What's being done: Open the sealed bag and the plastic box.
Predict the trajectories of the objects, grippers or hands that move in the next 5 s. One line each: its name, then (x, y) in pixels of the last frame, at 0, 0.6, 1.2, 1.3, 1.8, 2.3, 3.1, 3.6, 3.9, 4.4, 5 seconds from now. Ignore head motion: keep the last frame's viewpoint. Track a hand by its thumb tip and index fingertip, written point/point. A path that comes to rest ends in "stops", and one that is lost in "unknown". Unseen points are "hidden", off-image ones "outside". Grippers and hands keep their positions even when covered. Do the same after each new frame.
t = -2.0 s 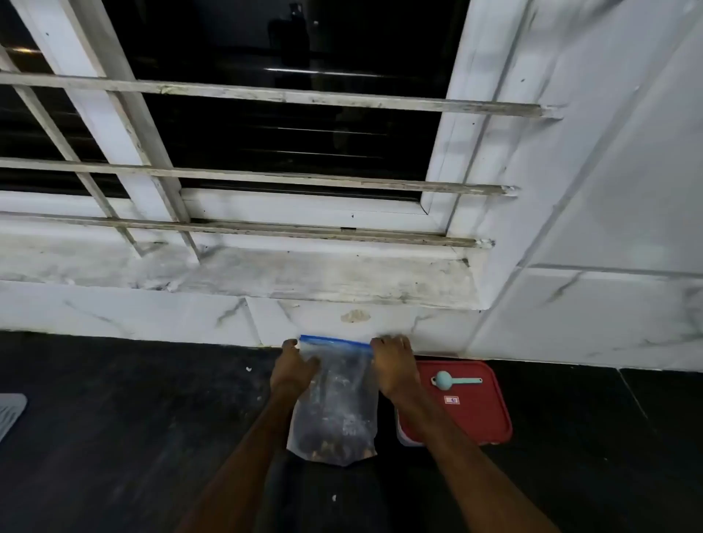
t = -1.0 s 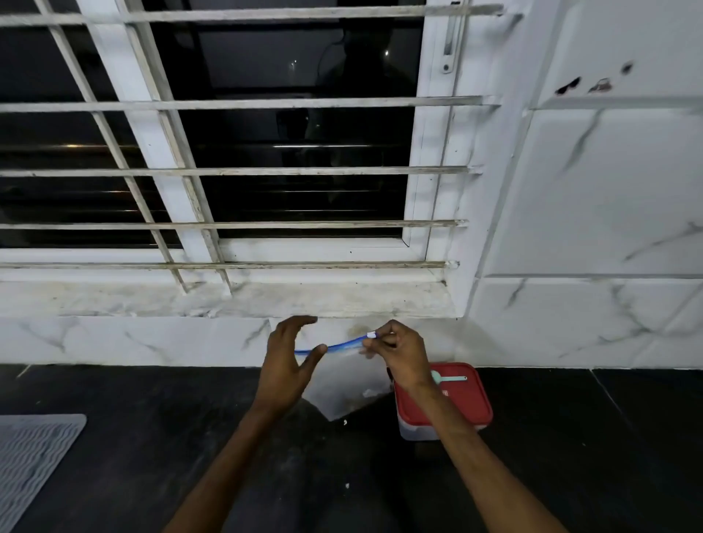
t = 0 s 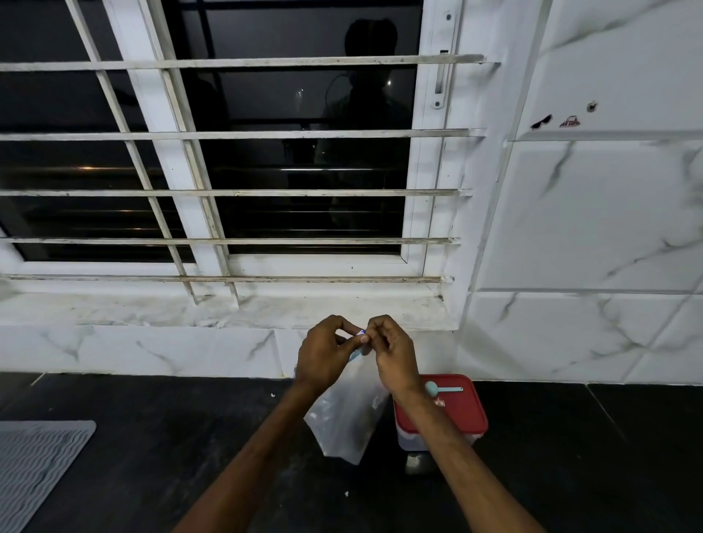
large clear bag with blue zipper: (348, 409) (375, 383) (360, 415) (350, 421) (332, 439) (330, 430) (336, 451) (326, 453) (317, 410) (331, 441) (352, 431)
left hand: (367, 335)/(357, 336) (341, 367)/(329, 367) (358, 385)/(348, 393) (352, 379)/(340, 389) (336, 402)/(321, 388) (307, 391)/(297, 373) (320, 409)/(320, 394) (306, 410)/(304, 404) (299, 390)/(301, 376) (314, 482)/(314, 455) (362, 415)/(355, 401)
right hand: (369, 329)/(367, 334) (426, 327)/(418, 328) (387, 333)/(387, 334) (387, 334)/(390, 340) (349, 381)/(350, 393) (358, 395)/(361, 404) (359, 422)/(367, 403) (363, 443)/(353, 436) (325, 411)/(316, 396) (349, 467)/(350, 461) (433, 395)/(428, 383)

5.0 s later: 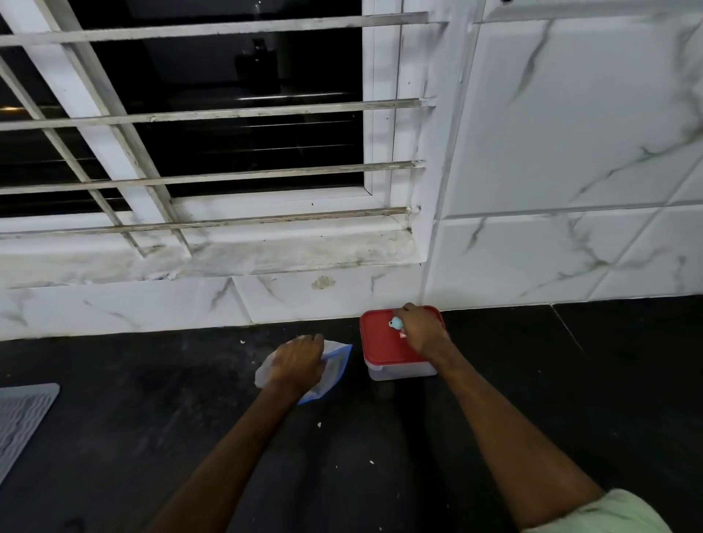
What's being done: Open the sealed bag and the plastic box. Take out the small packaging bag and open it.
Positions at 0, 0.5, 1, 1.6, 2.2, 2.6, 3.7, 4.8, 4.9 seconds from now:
large clear bag with blue zipper: (319, 369) (305, 370) (293, 380) (286, 392) stops
light blue measuring spoon: (398, 323) (369, 386) (374, 411) (380, 437) stops
red plastic lid: (398, 337) (398, 337) (398, 337) (405, 345) (408, 345) (443, 304) (495, 382) stops
clear plastic box: (401, 367) (401, 367) (401, 367) (419, 379) (391, 374) (403, 360) (403, 361) (408, 381) (408, 381)
small clear packaging bag: hidden hidden hidden hidden hidden (405, 363) (401, 367) (394, 343) (393, 344)
left hand: (327, 354)/(321, 340) (328, 383)/(323, 362) (316, 406)/(304, 373) (346, 377)/(352, 365) (369, 365)/(362, 378) (365, 364)/(361, 373) (365, 369)/(365, 378) (402, 357)/(391, 348) (404, 358)/(390, 348)
right hand: (400, 328)/(395, 316) (367, 393)/(370, 377) (359, 421)/(369, 395) (364, 367)/(381, 342) (382, 358)/(392, 359) (461, 280)/(458, 282) (404, 380)/(411, 365) (388, 332)/(390, 343) (387, 334)/(388, 347)

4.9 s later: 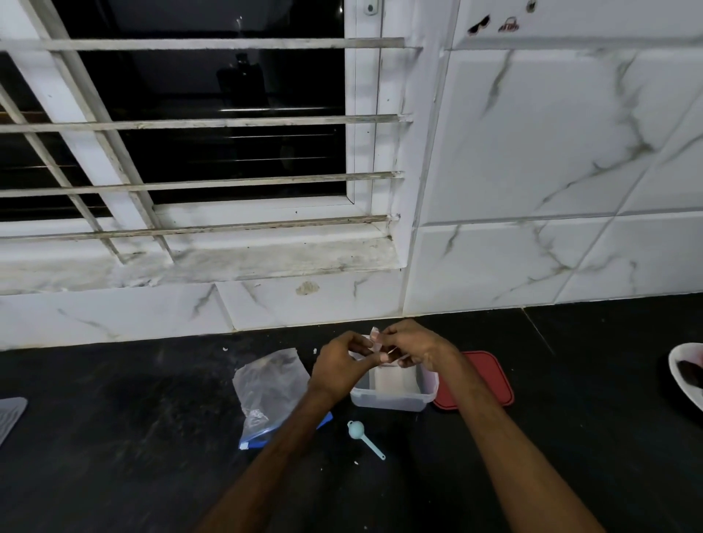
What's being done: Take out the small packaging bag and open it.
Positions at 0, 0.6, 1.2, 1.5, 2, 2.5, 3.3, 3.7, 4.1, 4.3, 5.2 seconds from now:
small clear packaging bag: (376, 344) (352, 346) (339, 347) (338, 342) (349, 356) (345, 359) (334, 362) (333, 362) (328, 366) (332, 345) (330, 356)
left hand: (386, 357)/(373, 348) (341, 355)/(345, 362) (310, 346)/(305, 339) (359, 356)/(350, 354) (346, 368)/(343, 371) (344, 366)/(340, 366) (322, 350)/(320, 361) (332, 356)/(329, 361) (317, 351)/(316, 354) (333, 348)/(330, 350) (318, 341)/(318, 348)
right hand: (370, 334)/(371, 346) (360, 335)/(358, 345) (359, 341)/(360, 341) (346, 340)/(351, 346) (345, 353)/(347, 357) (339, 354)/(343, 363) (347, 362)/(349, 366) (333, 353)/(334, 356) (342, 354)/(347, 355) (336, 350)/(345, 340) (331, 359)/(334, 353)

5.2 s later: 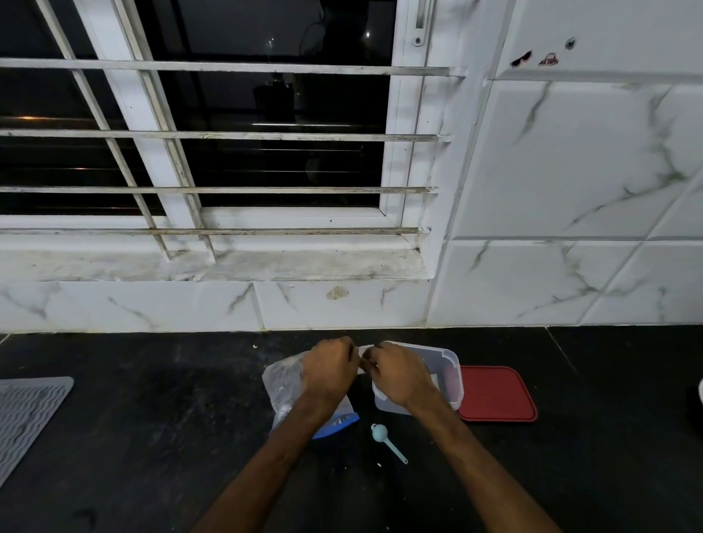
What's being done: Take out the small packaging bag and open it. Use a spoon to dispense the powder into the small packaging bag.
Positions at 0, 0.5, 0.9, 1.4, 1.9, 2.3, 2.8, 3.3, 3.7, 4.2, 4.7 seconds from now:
large clear bag with blue zipper: (292, 393) (292, 393) (292, 393) (292, 393) (292, 393) (292, 393) (292, 393) (308, 388) (318, 395) (307, 408) (322, 413)
light blue measuring spoon: (387, 441) (387, 441) (387, 441) (387, 441) (379, 444) (376, 445) (378, 442) (361, 418) (322, 407) (315, 410) hidden
small clear packaging bag: (364, 356) (359, 366) (351, 374) (324, 439) (324, 463) (337, 463) (343, 473) (339, 478) stops
left hand: (353, 341)/(351, 348) (351, 373)/(353, 330) (366, 396)/(363, 354) (344, 454)/(333, 427) (348, 475)/(335, 457) (350, 487)/(342, 436) (353, 489)/(343, 443) (301, 407)/(292, 395) (299, 429)/(298, 406) (296, 388)/(290, 391) (314, 374)/(314, 378)
right hand: (364, 359)/(366, 354) (372, 363)/(366, 348) (350, 381)/(345, 366) (369, 413)/(364, 412) (388, 452)/(389, 438) (381, 448)/(382, 433) (394, 450)/(386, 426) (368, 415)/(362, 428) (334, 427)/(333, 409) (332, 420)/(335, 409) (323, 414)/(322, 393)

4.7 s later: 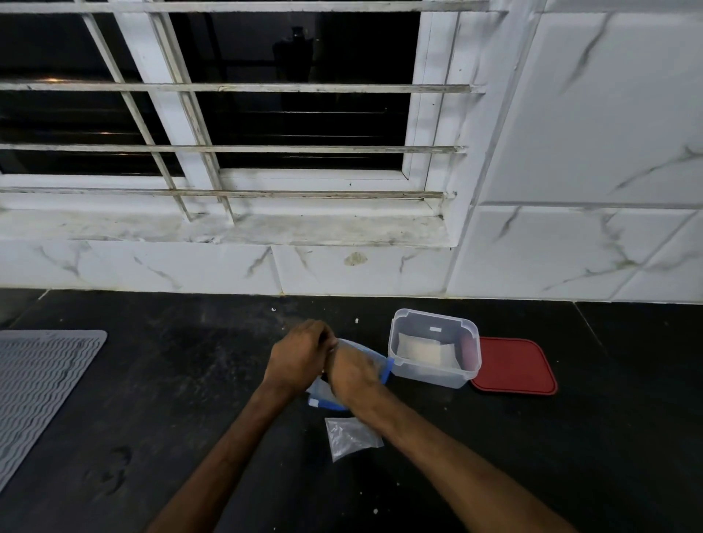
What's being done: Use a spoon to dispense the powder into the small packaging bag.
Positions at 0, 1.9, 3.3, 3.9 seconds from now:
large clear bag with blue zipper: (336, 371) (353, 383) (350, 383) (333, 381)
left hand: (330, 336)/(330, 340) (313, 360)/(320, 362) (307, 367)/(318, 369) (281, 352)/(283, 357)
right hand: (338, 375)/(338, 356) (358, 388)/(356, 388) (345, 376)/(347, 375) (367, 371)/(359, 375)

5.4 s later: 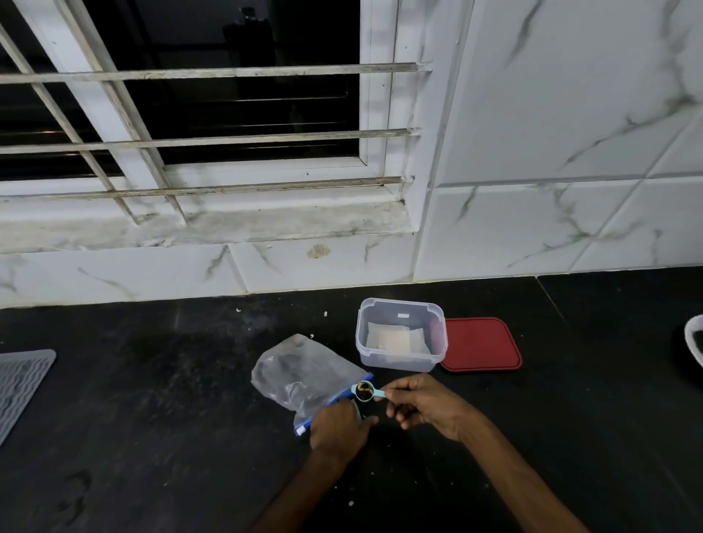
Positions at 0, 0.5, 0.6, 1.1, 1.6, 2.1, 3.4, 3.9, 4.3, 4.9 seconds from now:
large clear bag with blue zipper: (306, 378) (306, 378) (306, 378) (306, 378) (306, 378) (306, 378) (306, 378) (309, 363) (320, 378) (334, 393)
light blue measuring spoon: (372, 391) (373, 403) (369, 408) (366, 414) (357, 406) (368, 406) (380, 386) (346, 396) (331, 375) (373, 375)
small clear packaging bag: (356, 413) (355, 422) (354, 426) (358, 420) (351, 408) (355, 423) (373, 439) stops
left hand: (377, 415)/(355, 416) (351, 410)/(353, 424) (348, 409)/(351, 422) (350, 408)/(355, 424) (342, 405)/(353, 410) (350, 410)/(354, 423) (364, 404)/(355, 420) (317, 376)/(312, 374) (299, 370)/(298, 373) (307, 360)/(309, 362)
right hand: (387, 396)/(377, 398) (388, 406)/(378, 408) (384, 411)/(374, 415) (375, 411)/(369, 420) (373, 439)/(358, 406) (384, 407)/(373, 410) (392, 395)/(385, 387) (357, 399)/(347, 394) (343, 403)/(342, 388) (388, 369)/(376, 372)

